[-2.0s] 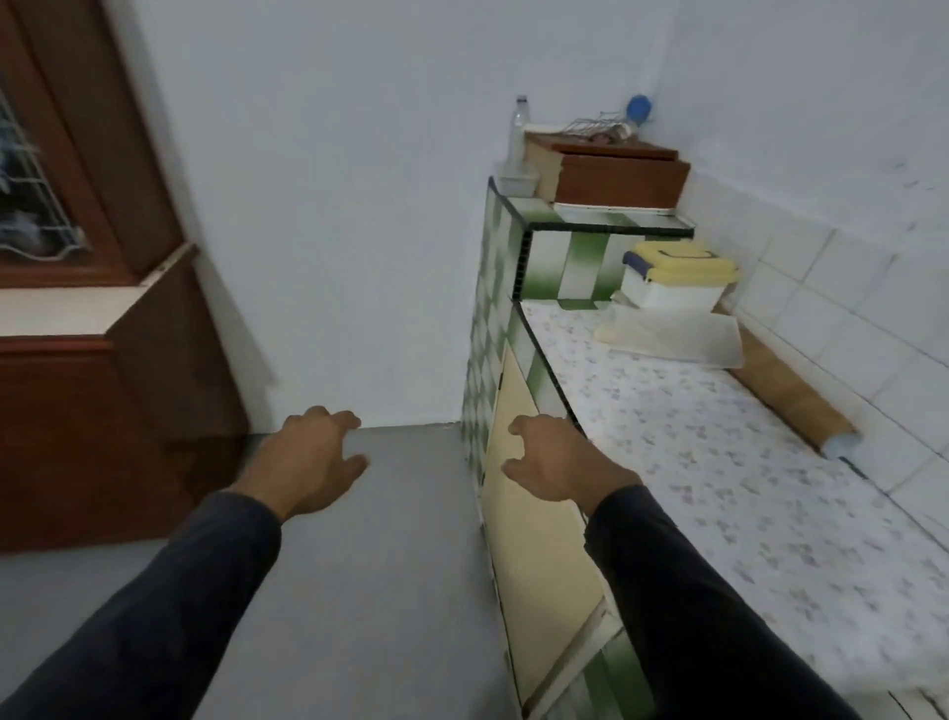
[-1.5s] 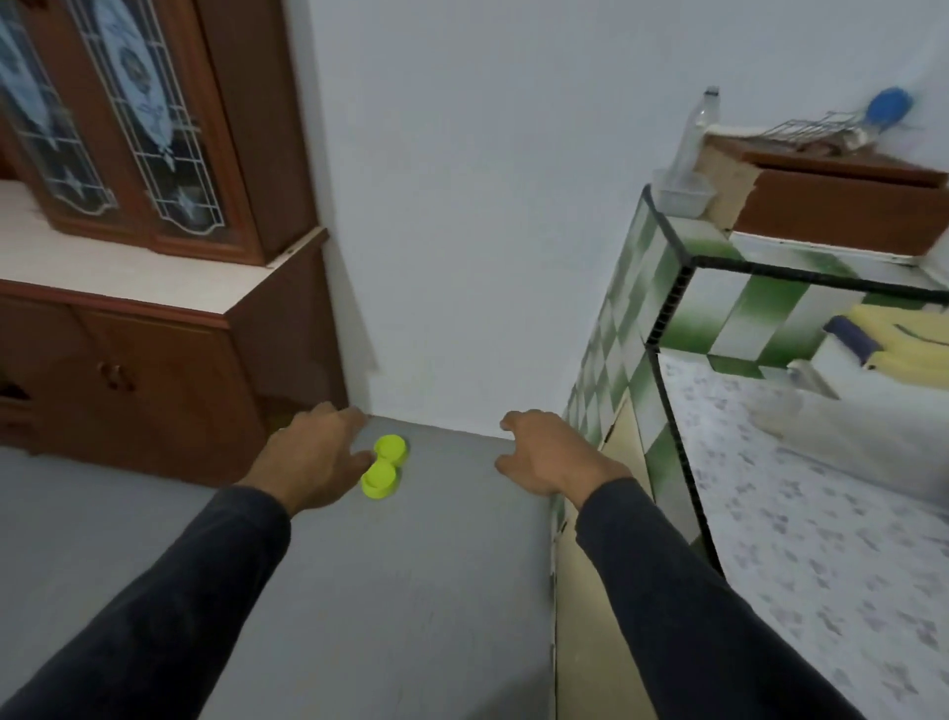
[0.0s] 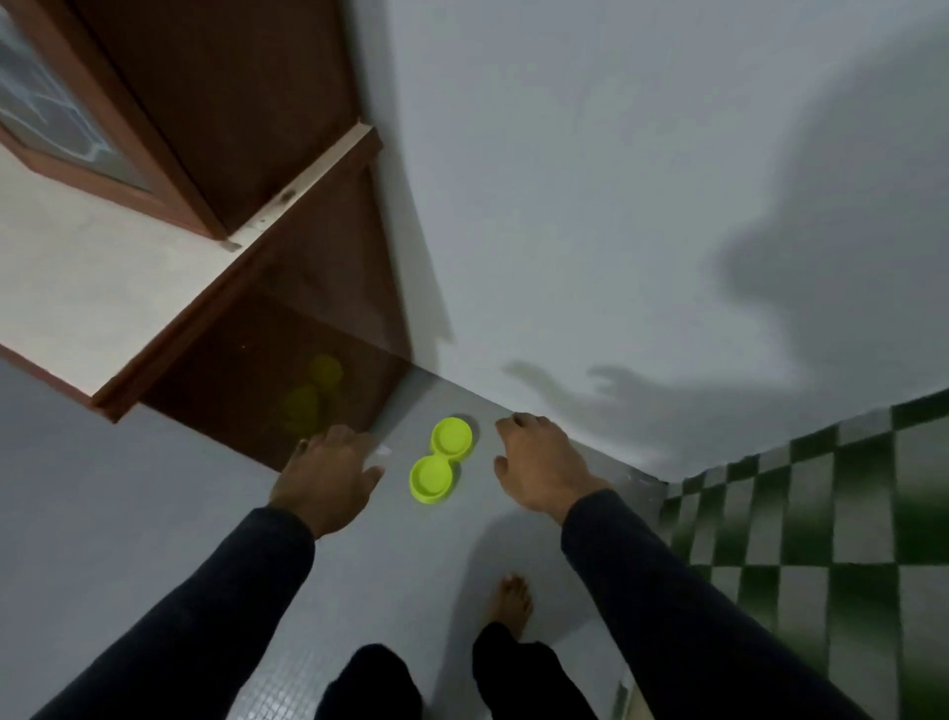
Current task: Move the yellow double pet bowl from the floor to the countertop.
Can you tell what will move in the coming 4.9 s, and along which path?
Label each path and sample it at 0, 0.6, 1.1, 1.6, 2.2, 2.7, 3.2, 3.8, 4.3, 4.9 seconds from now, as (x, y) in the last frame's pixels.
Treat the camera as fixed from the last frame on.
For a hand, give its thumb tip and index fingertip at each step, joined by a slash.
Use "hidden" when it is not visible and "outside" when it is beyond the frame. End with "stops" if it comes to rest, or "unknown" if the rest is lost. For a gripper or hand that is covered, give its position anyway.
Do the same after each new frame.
yellow double pet bowl: (442, 459) (442, 459) (442, 459) (442, 459) (442, 459) (442, 457) (444, 456) (448, 451) (456, 436) (467, 392)
left hand: (383, 462)/(373, 439) (408, 458)/(398, 439) (417, 469)/(407, 453) (417, 472)/(407, 463) (416, 475)/(411, 467) (414, 459)/(412, 450) (404, 447)/(400, 441) (408, 439)/(409, 440) (408, 420)/(416, 421) (393, 366)/(410, 371)
right hand: (499, 457)/(504, 429) (475, 434)/(480, 418) (465, 444)/(471, 427) (464, 437)/(475, 422) (464, 440)/(473, 425) (470, 442)/(471, 426) (482, 436)/(478, 433) (491, 435)/(487, 432) (506, 420)/(500, 420) (546, 366)/(534, 362)

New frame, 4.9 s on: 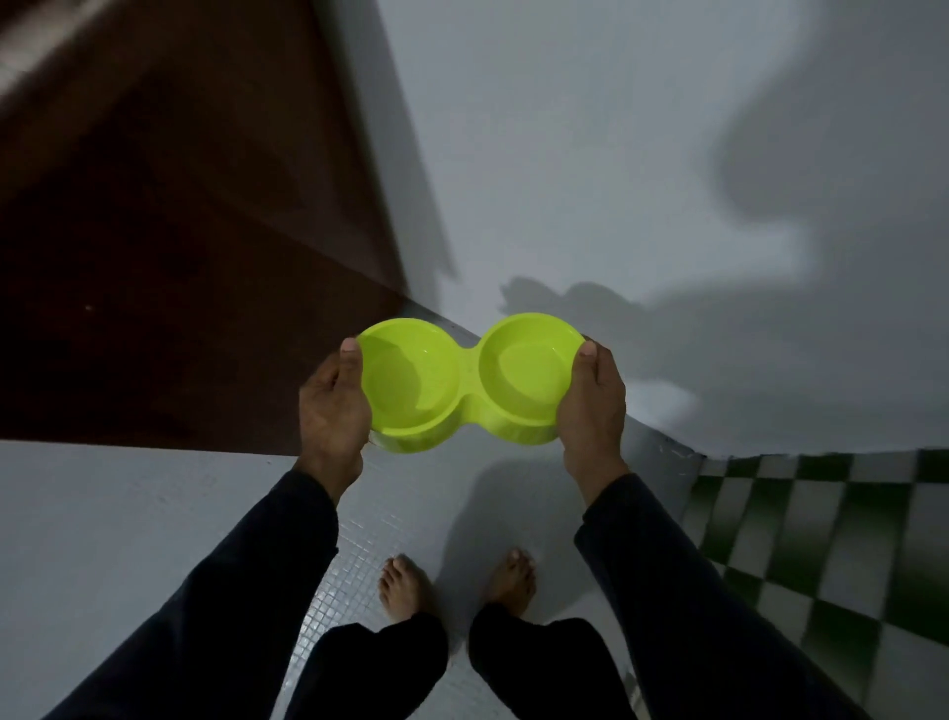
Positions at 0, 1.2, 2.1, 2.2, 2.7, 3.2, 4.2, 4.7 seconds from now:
left hand: (350, 342)/(376, 352) outside unknown

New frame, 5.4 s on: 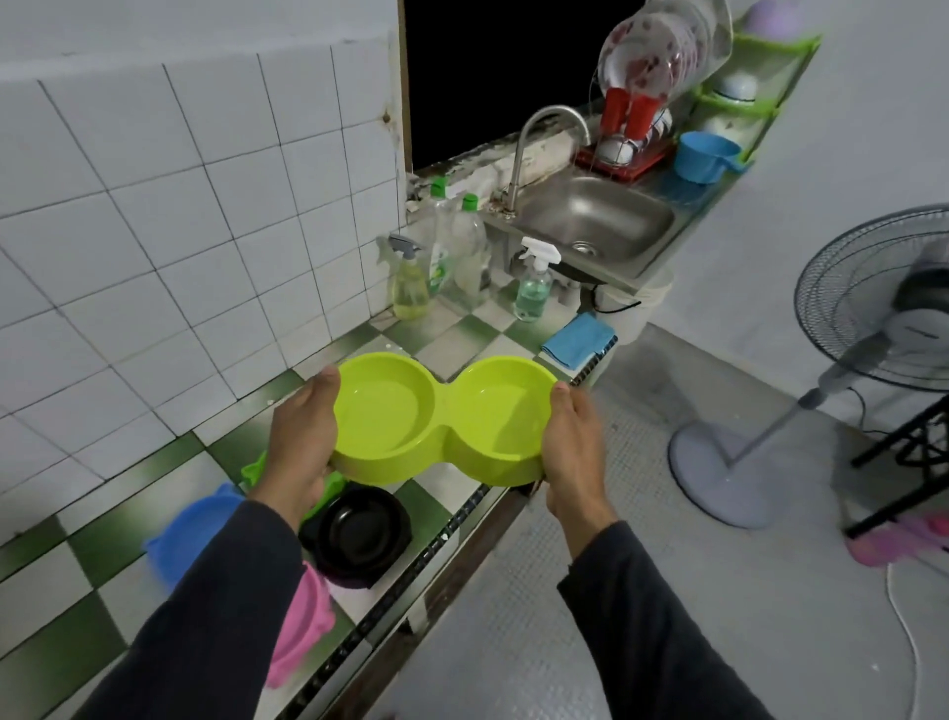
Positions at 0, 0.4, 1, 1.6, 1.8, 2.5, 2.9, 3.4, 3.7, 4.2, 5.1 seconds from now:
yellow double pet bowl: (443, 414) (453, 401) (454, 394) (448, 408) stops
left hand: (329, 365)/(331, 369) (364, 353)/(366, 359) (383, 353)/(386, 364) (389, 376)/(395, 373) (392, 376)/(401, 366) (394, 387)/(396, 366) (397, 385)/(394, 365) (404, 390)/(391, 375) (405, 404)/(391, 392) (391, 403)/(378, 385) (359, 557)/(326, 535)
right hand: (564, 383)/(549, 380) (548, 376)/(540, 383) (530, 386)/(524, 384) (513, 404)/(511, 408) (509, 408)/(504, 416) (510, 415)/(505, 432) (510, 417)/(507, 428) (504, 402)/(516, 402) (504, 402)/(516, 393) (498, 388)/(506, 374) (491, 458)/(486, 433)

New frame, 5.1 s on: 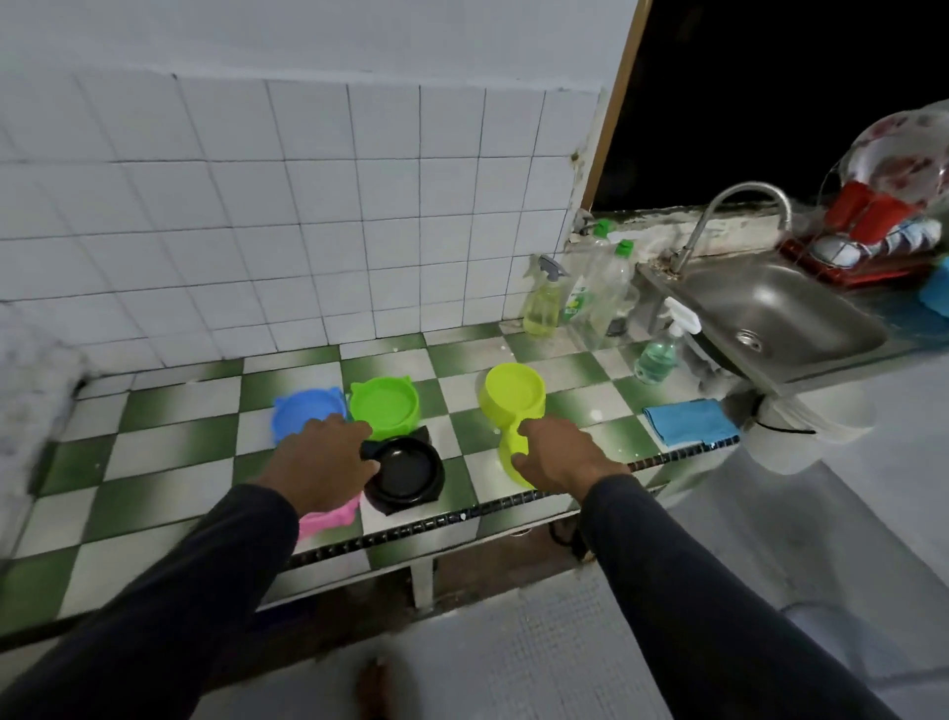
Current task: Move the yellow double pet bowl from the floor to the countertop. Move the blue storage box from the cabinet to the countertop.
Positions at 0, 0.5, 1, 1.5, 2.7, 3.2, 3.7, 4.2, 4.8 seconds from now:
left hand: (374, 462)/(364, 438) (190, 589)/(180, 540) outside outside (224, 668)/(213, 645) (231, 621)/(215, 601) (233, 593)/(218, 576) (234, 592)/(218, 574) (234, 601)/(221, 584)
right hand: (515, 455)/(525, 436) (378, 542)/(393, 511) (204, 697)/(231, 677) outside (281, 653)/(295, 620) (280, 603)/(294, 574) (278, 582)/(294, 554) (281, 582)/(295, 555) (279, 593)/(296, 563)

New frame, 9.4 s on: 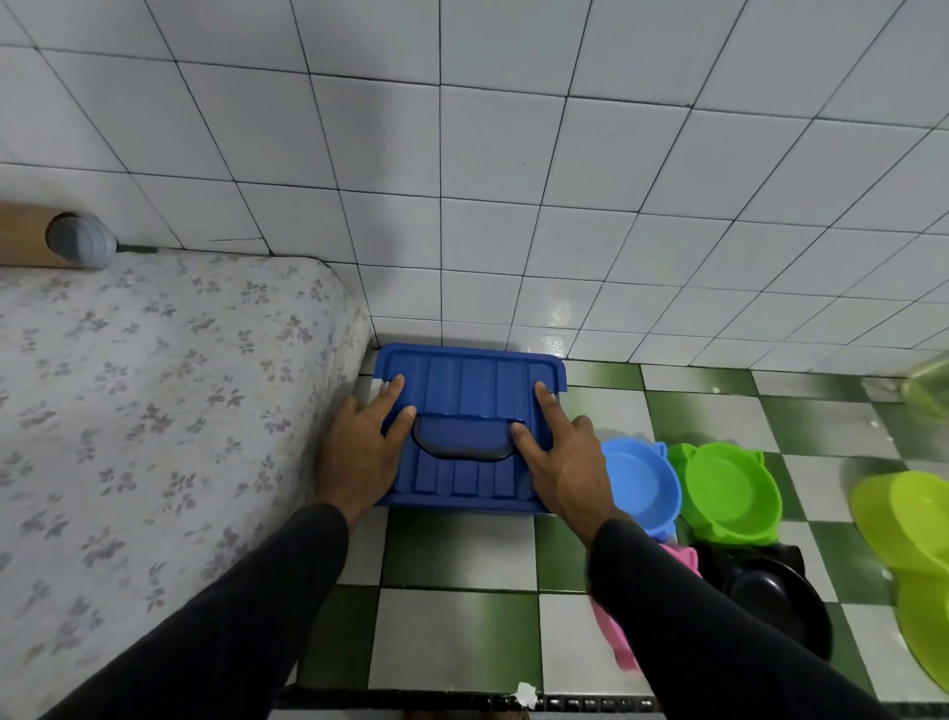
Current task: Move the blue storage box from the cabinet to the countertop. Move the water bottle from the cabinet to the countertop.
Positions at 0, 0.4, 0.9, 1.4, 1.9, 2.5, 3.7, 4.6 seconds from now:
left hand: (406, 407)/(392, 372) (408, 408)/(393, 373) (422, 447)/(407, 409) (440, 548)/(431, 501) outside outside outside (557, 660)/(542, 614)
right hand: (518, 422)/(547, 375) (518, 419)/(547, 374) (524, 456)/(545, 404) (568, 550)/(578, 519) outside outside outside (572, 652)/(585, 614)

